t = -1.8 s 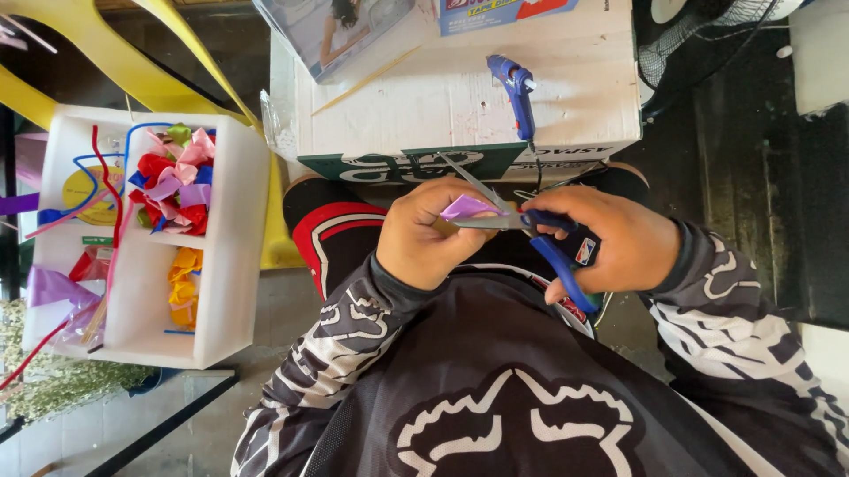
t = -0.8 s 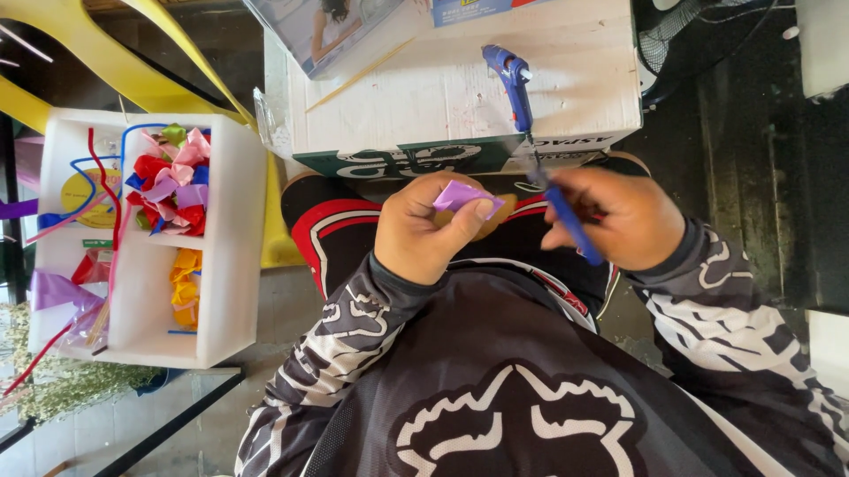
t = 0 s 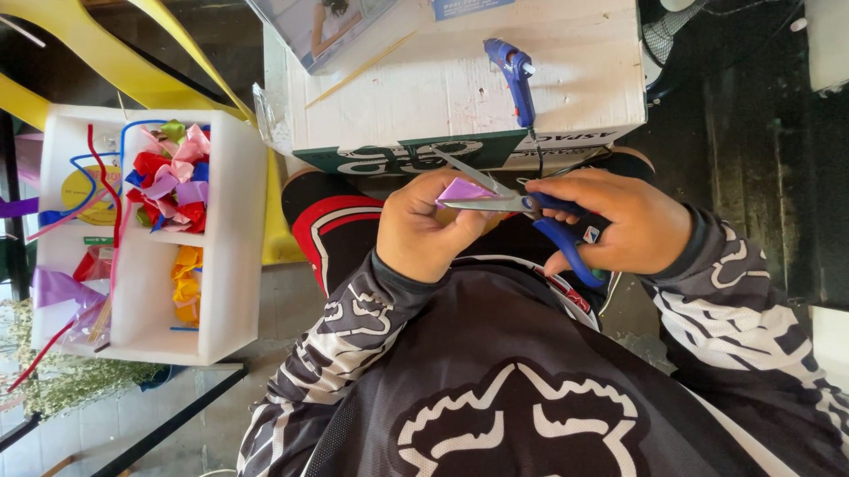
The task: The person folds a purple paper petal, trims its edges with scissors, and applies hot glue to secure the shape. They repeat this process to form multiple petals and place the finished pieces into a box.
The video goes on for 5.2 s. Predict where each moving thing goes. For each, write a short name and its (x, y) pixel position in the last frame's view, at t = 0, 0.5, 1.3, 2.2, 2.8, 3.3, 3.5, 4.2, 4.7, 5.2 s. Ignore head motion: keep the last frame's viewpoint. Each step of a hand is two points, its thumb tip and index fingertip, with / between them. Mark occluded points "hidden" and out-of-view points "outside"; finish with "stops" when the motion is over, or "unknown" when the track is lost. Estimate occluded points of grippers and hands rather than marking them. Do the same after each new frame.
blue-handled scissors: (527, 203) (521, 199) (574, 142) (611, 93) (600, 79) (608, 73) (598, 82) (587, 110) stops
folded purple petal: (462, 191) (459, 199) (467, 207) (404, 171) outside hidden hidden hidden hidden hidden
purple ribbon piece: hidden hidden hidden hidden hidden hidden hidden hidden (467, 9) (432, 115)
left hand: (490, 202)/(499, 193) (493, 202)/(496, 199) (494, 208)/(496, 199) (423, 167)/(428, 166) outside outside outside outside (452, 31)/(447, 23) (461, 150)/(446, 139)
right hand: (554, 276)/(532, 184) (548, 264)/(529, 182) (568, 214)/(571, 150) (600, 145)/(627, 98) (598, 122)/(618, 82) (611, 117)/(626, 81) (609, 126)/(608, 104) (684, 187)/(664, 207) (629, 198)/(634, 196) (631, 199)/(639, 200)

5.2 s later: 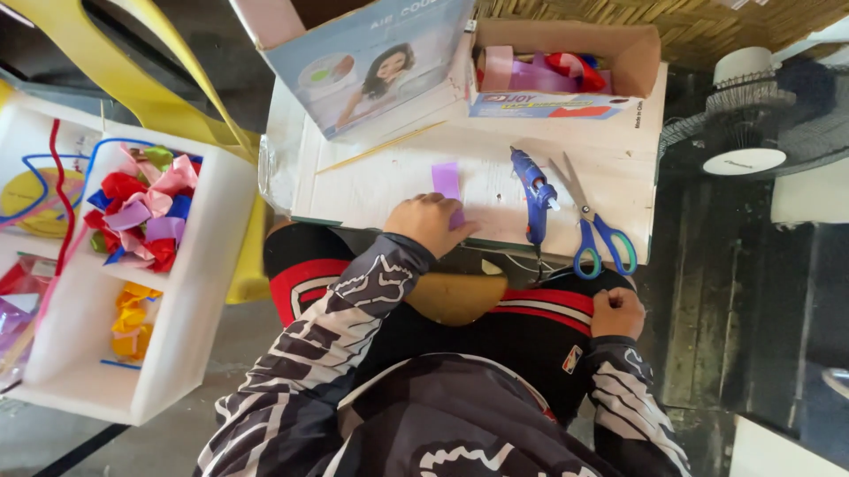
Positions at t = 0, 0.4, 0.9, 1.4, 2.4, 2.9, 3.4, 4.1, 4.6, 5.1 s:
blue hot glue gun: (535, 187) (535, 187) (535, 187) (527, 194) (498, 197) (502, 197) (502, 201) (507, 211) (508, 222) (512, 235)
purple ribbon piece: (447, 186) (456, 200) (459, 206) stops
left hand: (468, 225)/(455, 211) (447, 203)/(448, 182) (454, 210)/(450, 193) (460, 215)/(455, 200) stops
right hand: (603, 293)/(610, 296) (614, 294)/(614, 299) (683, 292)/(708, 264) (525, 204)/(531, 209) (493, 209)/(516, 209) (498, 212)/(519, 215) (498, 217)/(519, 221) (505, 229)/(526, 232) (504, 241)/(527, 247) (503, 249)/(528, 258)

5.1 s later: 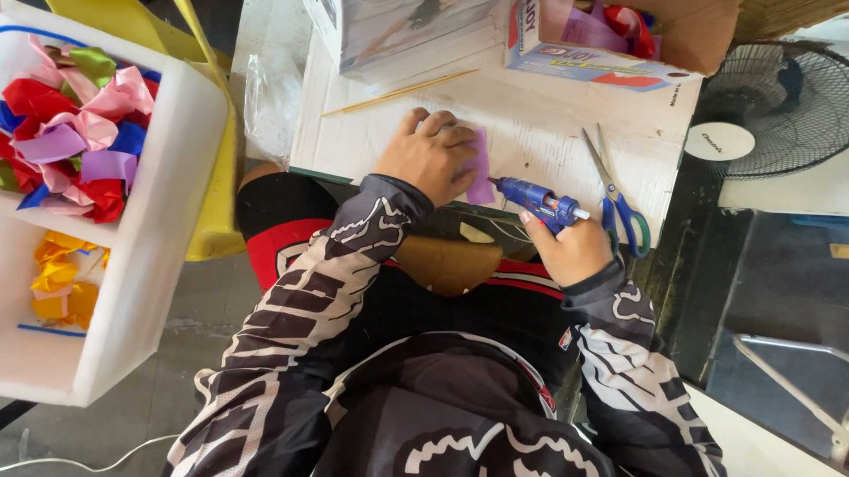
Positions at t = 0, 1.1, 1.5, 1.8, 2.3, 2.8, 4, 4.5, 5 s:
blue hot glue gun: (540, 203) (573, 222) (579, 150) (565, 134) (573, 159) stops
purple ribbon piece: (479, 167) (477, 164) (471, 158) (468, 139) (482, 162) (462, 177) stops
left hand: (473, 171)/(470, 154) (470, 169)/(467, 128) (464, 153)/(457, 140) (467, 137)/(462, 130) (480, 149)/(477, 146) (460, 162)/(460, 162) (455, 157)/(468, 170) (460, 166)/(475, 168) (462, 169)/(478, 180)
right hand: (521, 216)/(545, 226) (560, 242)/(571, 237) (560, 167)/(576, 169) (540, 147)/(572, 142) (560, 175)/(648, 143) (499, 174)/(502, 163) (492, 195)/(472, 182) (497, 205)/(472, 186) (511, 202)/(481, 187)

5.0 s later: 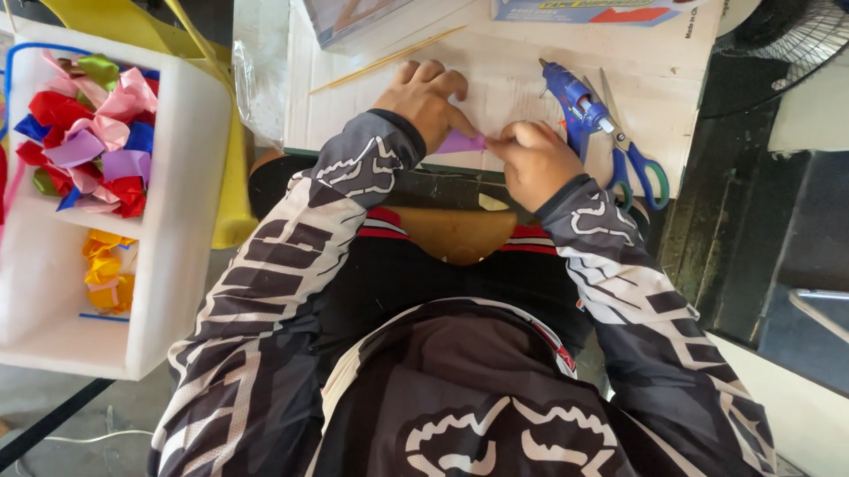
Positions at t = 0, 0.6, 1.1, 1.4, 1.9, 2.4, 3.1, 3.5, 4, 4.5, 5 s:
purple ribbon piece: (460, 142) (462, 142) (464, 145) (476, 146) (517, 168) (535, 183) (527, 183) (528, 180) (529, 183) (524, 189) (527, 190)
left hand: (462, 127)/(481, 137) (459, 119)/(479, 136) (464, 121)/(460, 132) (478, 121)/(481, 109) (499, 146)/(490, 129) (527, 197)/(509, 135) (529, 198)/(508, 138) (535, 198)/(512, 140) (528, 198)/(501, 146) (540, 210)/(502, 145) (541, 217)/(515, 159)
right hand: (516, 156)/(484, 144) (514, 164)/(490, 131) (537, 194)/(535, 203) (562, 205)/(544, 199) (522, 224)/(557, 206) (544, 218)/(555, 214) (544, 215)/(550, 208) (560, 209)/(558, 212) (577, 206)/(565, 218) (572, 216)/(563, 224) (563, 214)/(557, 217)

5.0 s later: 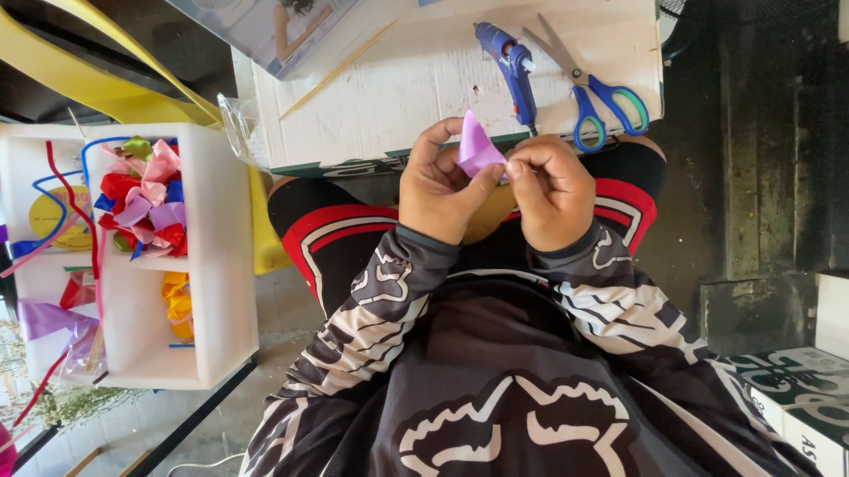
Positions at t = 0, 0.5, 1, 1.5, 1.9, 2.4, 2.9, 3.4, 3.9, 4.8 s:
purple ribbon piece: (478, 147) (478, 141) (481, 146) (503, 134) (510, 138) (523, 146) (512, 141) (520, 177) (514, 177) (509, 171)
left hand: (501, 169)/(463, 123) (497, 163)/(460, 118) (499, 173)/(469, 102) (505, 169)/(477, 103) (510, 175)/(491, 107) (518, 181)/(508, 112) (506, 172)/(498, 111) (531, 170)/(532, 166) (518, 162)/(522, 169) (512, 142)/(523, 154)
right hand: (513, 159)/(512, 164) (512, 166)/(512, 173) (518, 176)/(515, 162) (514, 172)/(529, 171) (513, 167)/(531, 170) (513, 174)/(535, 173) (542, 184)/(548, 123) (522, 143)/(527, 134) (536, 150)/(542, 139) (562, 184)/(518, 165)

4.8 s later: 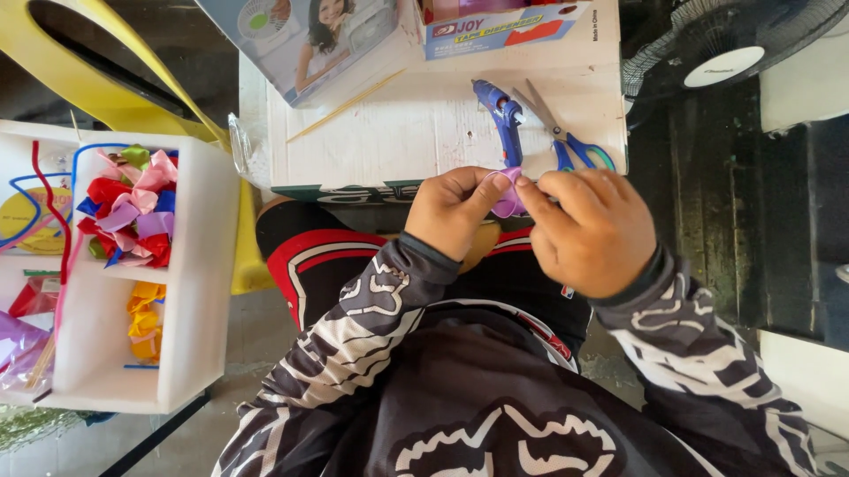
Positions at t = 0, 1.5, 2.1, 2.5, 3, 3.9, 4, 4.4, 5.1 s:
purple ribbon piece: (507, 193) (524, 202) (524, 204) (526, 206) (520, 212) (509, 210) (503, 207) (502, 207) (459, 186)
left hand: (510, 170)/(517, 182) (516, 182)/(518, 190) (509, 179)/(511, 179) (511, 194)/(514, 196) (501, 200)/(506, 202) (485, 198)/(503, 185) (455, 202)/(498, 174) (499, 200)/(503, 203) (465, 185)/(466, 189)
right hand: (553, 206)/(516, 187) (526, 215)/(536, 197) (534, 225)/(546, 187) (539, 204)/(544, 210) (530, 211)/(541, 221) (521, 217)/(529, 217) (520, 216)/(528, 216) (514, 216)/(521, 216) (603, 145)/(599, 151)

